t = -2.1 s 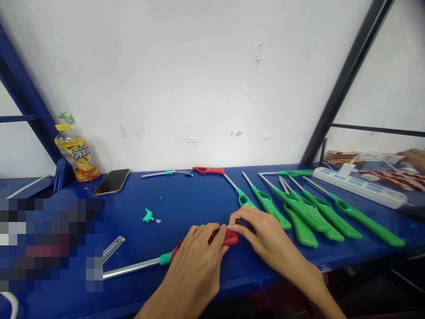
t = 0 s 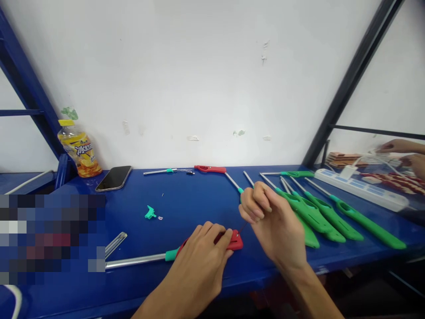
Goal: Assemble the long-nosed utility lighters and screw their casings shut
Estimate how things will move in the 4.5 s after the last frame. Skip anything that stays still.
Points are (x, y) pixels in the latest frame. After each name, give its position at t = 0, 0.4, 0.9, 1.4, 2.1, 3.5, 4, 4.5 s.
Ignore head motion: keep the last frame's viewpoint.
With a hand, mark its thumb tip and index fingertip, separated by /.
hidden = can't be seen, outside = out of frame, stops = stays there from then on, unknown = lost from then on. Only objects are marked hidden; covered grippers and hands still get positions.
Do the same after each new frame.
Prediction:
small purple-handled screwdriver: hidden (254, 203) (245, 208) (245, 207) (243, 209) (245, 212) (247, 206) (245, 214)
right hand: (262, 184)/(270, 214) (258, 182)/(249, 201) (245, 191)/(234, 180) (248, 194)/(241, 178) (244, 200)/(237, 188) (249, 202)/(239, 189) (245, 204)/(240, 192) (250, 204)/(239, 191)

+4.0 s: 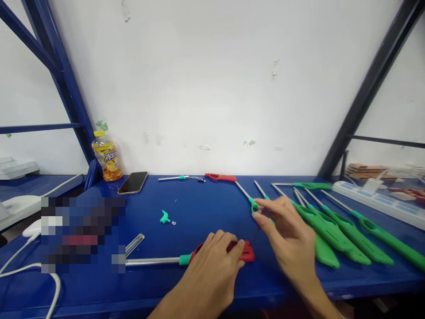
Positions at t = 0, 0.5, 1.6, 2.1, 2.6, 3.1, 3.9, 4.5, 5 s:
small purple-handled screwdriver: (260, 215) (258, 223) (259, 222) (262, 218) (257, 220) (257, 224) (257, 224) (258, 225) (261, 219)

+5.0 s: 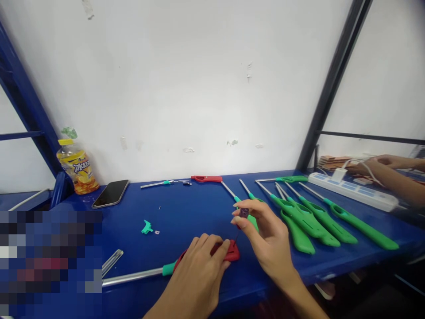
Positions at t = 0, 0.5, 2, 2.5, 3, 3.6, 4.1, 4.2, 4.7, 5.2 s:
small purple-handled screwdriver: (242, 219) (241, 220) (240, 219) (241, 218) (245, 216) (243, 219) (243, 218) (242, 218) (245, 213) (217, 225)
left hand: (221, 260)/(232, 244) (223, 260)/(234, 243) (219, 260)/(226, 265) stops
right hand: (236, 217)/(236, 208) (237, 218)/(233, 207) (235, 219)/(231, 207) (236, 216)/(233, 205) (236, 215)/(239, 204) (236, 217)/(235, 205) (240, 216)/(235, 203) (240, 215)/(234, 203) (249, 211)/(250, 201) (223, 224)/(219, 229)

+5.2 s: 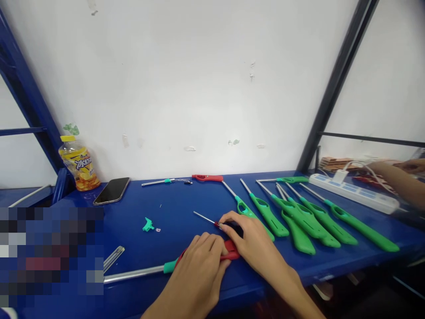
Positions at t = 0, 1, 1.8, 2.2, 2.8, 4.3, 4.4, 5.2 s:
red long-nosed lighter: (178, 261) (202, 217) (203, 215) (198, 216) (201, 214) (232, 214) (233, 214) (237, 222)
red lighter casing half (ribbed base): (209, 179) (209, 179) (209, 179) (209, 179) (209, 179) (209, 179) (209, 179) (200, 191)
red lighter casing half (cover): (211, 177) (211, 177) (211, 177) (211, 177) (211, 177) (211, 177) (211, 177) (203, 187)
left hand: (221, 257)/(225, 262) (226, 272)/(251, 286) (215, 221)/(209, 214) (202, 218)/(210, 226) (210, 218)/(211, 223) (236, 241)/(239, 230) (236, 241)/(240, 230) (241, 250)/(244, 248)
right hand: (224, 223)/(220, 228) (228, 224)/(217, 230) (239, 234)/(218, 245) (237, 230)/(221, 252) (231, 227)/(222, 253) (238, 213)/(241, 216) (238, 213)/(242, 215) unknown

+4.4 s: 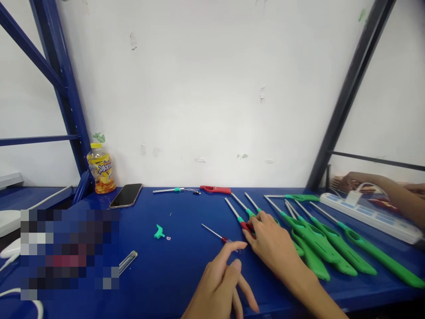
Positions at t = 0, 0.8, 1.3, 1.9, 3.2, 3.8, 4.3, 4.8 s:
red long-nosed lighter: (245, 227) (228, 203) stops
red lighter casing half (ribbed base): (216, 191) (213, 202) (210, 215) (199, 227) (213, 260) stops
red lighter casing half (cover): (218, 189) (215, 198) (210, 209) (219, 196) (215, 213) stops
metal nozzle tube with green collar and wires: (177, 190) (177, 190) (177, 190) (177, 190) (176, 192) (208, 243) (203, 243) (190, 234)
left hand: (247, 255)/(249, 245) (252, 265)/(254, 264) (196, 210)/(192, 199) (186, 205)/(188, 204) (179, 259)/(187, 248) (199, 244)/(213, 236) (191, 246)/(211, 238) (182, 237)/(203, 231)

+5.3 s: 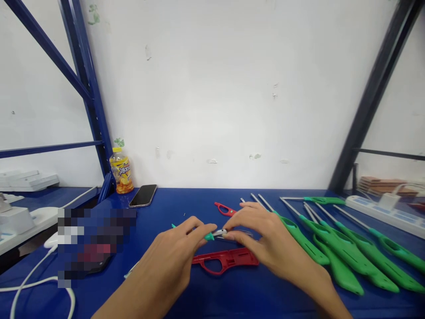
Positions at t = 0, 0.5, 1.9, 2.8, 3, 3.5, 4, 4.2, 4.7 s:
metal nozzle tube with green collar and wires: (209, 237) (203, 242) (196, 259) (197, 261) (196, 261) (199, 260) (198, 260) (185, 264) (182, 264)
left hand: (195, 240)/(218, 233) (186, 247)/(211, 242) (186, 256)/(195, 261) (191, 259)/(192, 268) (191, 263)/(194, 267) (192, 257)/(193, 269) (191, 256)/(196, 266) (190, 244)/(193, 255) (164, 231)/(175, 223)
right hand: (225, 234)/(225, 238) (224, 248)/(218, 226) (230, 271)/(225, 266) (234, 266)/(231, 261) (235, 265)/(231, 261) (236, 264)/(235, 264) (234, 265)/(236, 269) (232, 264)/(236, 271) (231, 261)/(233, 271)

